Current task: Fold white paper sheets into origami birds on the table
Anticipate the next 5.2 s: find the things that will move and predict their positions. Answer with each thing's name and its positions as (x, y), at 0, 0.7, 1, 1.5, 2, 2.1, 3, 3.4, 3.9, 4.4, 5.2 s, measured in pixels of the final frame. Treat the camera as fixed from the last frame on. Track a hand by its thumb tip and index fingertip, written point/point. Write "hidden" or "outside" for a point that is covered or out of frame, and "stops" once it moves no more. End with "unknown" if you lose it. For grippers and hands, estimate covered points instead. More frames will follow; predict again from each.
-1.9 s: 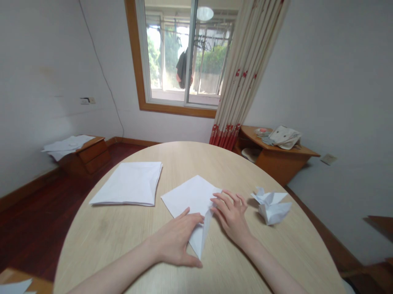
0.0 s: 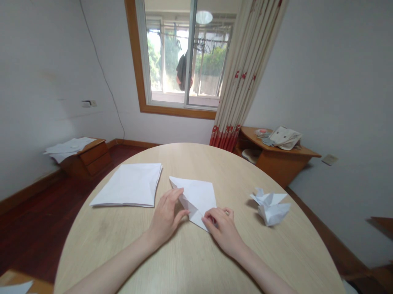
left hand: (186, 207)/(184, 190) (189, 212)/(191, 193) (187, 209)/(190, 191) (188, 208)/(183, 184) (188, 211)/(186, 186) (187, 212)/(186, 186) (189, 212)/(187, 185) (190, 213)/(187, 185) (187, 215)/(186, 187) stops
right hand: (204, 216)/(206, 223) (202, 222)/(202, 228) (201, 222)/(202, 228) (202, 224)/(200, 222) (202, 226)/(198, 223) (202, 227)/(195, 223) (203, 230)/(195, 218) (203, 229)/(194, 220) (203, 229)/(194, 220) (208, 233)/(191, 226) (212, 239)/(198, 238)

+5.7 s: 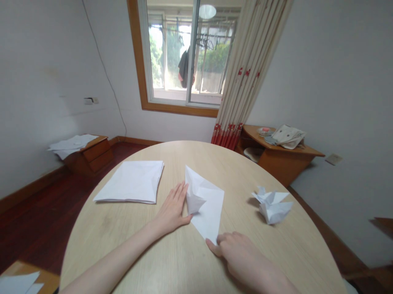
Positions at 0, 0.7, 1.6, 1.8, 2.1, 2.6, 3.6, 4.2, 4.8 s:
left hand: (190, 214)/(190, 185) (190, 214)/(190, 184) (189, 212)/(188, 183) (191, 213)/(186, 182) (191, 212)/(187, 186) (198, 222)/(204, 208) (197, 218)/(193, 218) (191, 215)/(195, 212) (194, 221)/(194, 212)
right hand: (224, 247)/(204, 241) (216, 244)/(217, 256) (209, 220)/(199, 210) (208, 219)/(199, 210) (208, 219)/(198, 210) (208, 219)/(197, 210) (212, 210)/(205, 204) (210, 213)/(205, 208) (210, 223)/(205, 211)

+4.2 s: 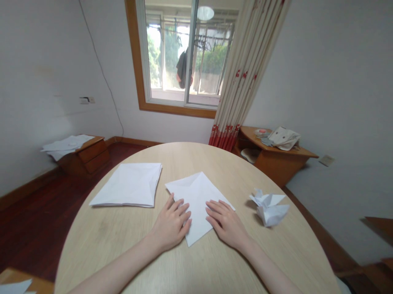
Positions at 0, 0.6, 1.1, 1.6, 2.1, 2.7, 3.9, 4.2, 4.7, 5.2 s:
white creased paper square: (198, 202) (199, 202) (201, 201) (203, 202) (204, 201) (205, 199) (197, 205) (196, 206) stops
left hand: (190, 219)/(193, 215) (192, 225)/(193, 216) (198, 234)/(196, 223) (196, 231)/(196, 228) (190, 225)/(191, 230) (191, 220)/(189, 224) (197, 228)/(199, 223) (197, 228)/(199, 219) (195, 230)/(196, 229) (198, 239)/(199, 230)
right hand: (209, 217)/(203, 212) (209, 226)/(203, 214) (205, 237)/(203, 213) (206, 246)/(204, 214) (217, 237)/(205, 222) (217, 214)/(220, 219) (203, 214)/(223, 192) (203, 214)/(221, 192) stops

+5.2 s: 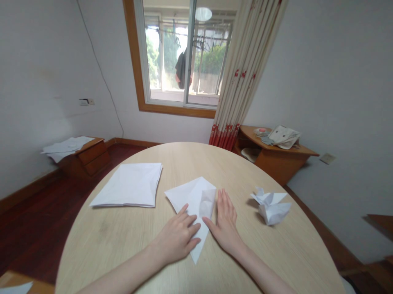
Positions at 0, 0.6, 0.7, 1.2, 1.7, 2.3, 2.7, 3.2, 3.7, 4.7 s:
left hand: (200, 238)/(201, 229) (201, 240)/(203, 224) (201, 240)/(203, 224) (200, 239)/(202, 224) (199, 237)/(200, 224) (196, 233)/(200, 224) stops
right hand: (206, 213)/(219, 191) (206, 213)/(217, 191) (206, 213)/(217, 191) (206, 213)/(215, 192) (210, 213)/(214, 219) (210, 216)/(213, 224) (208, 221)/(211, 229) (206, 232)/(208, 241) (203, 252)/(207, 255) (201, 256)/(208, 259)

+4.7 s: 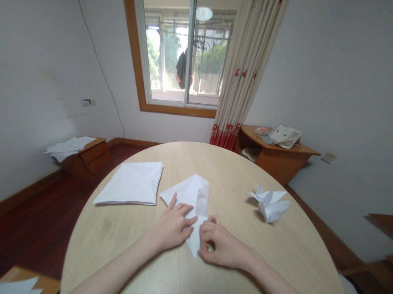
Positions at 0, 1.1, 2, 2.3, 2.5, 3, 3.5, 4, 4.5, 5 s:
white creased paper square: (193, 203) (197, 203) (195, 202) (195, 202) (196, 199) (197, 197) (197, 196) (195, 201) stops
left hand: (194, 229)/(200, 222) (204, 243)/(200, 225) (205, 267)/(208, 226) (202, 245)/(205, 221) (198, 230)/(200, 217) (196, 220)/(196, 210) (194, 217)/(194, 206) (191, 210)/(188, 193) (190, 214)/(188, 188) (191, 216)/(189, 188)
right hand: (201, 252)/(207, 254) (214, 213)/(211, 212) (213, 213)/(213, 215) (214, 211)/(214, 214) (213, 209)/(214, 216) (212, 211)/(215, 215) (219, 213)/(221, 219) (209, 219)/(215, 228) (203, 222)/(205, 224) (202, 217)/(205, 223)

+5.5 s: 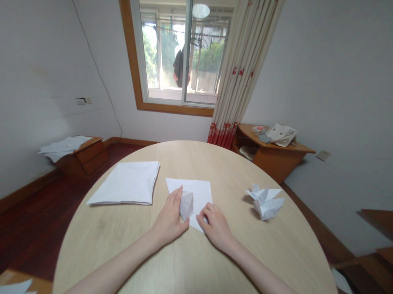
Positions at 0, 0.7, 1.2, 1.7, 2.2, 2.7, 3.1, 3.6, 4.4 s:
right hand: (198, 215)/(201, 222) (199, 215)/(201, 219) (191, 219)/(197, 222) (194, 223)/(198, 229) (202, 230)/(206, 236) (213, 242)/(216, 244) (218, 248)/(220, 251) (222, 252)/(221, 254) (201, 224)/(204, 224)

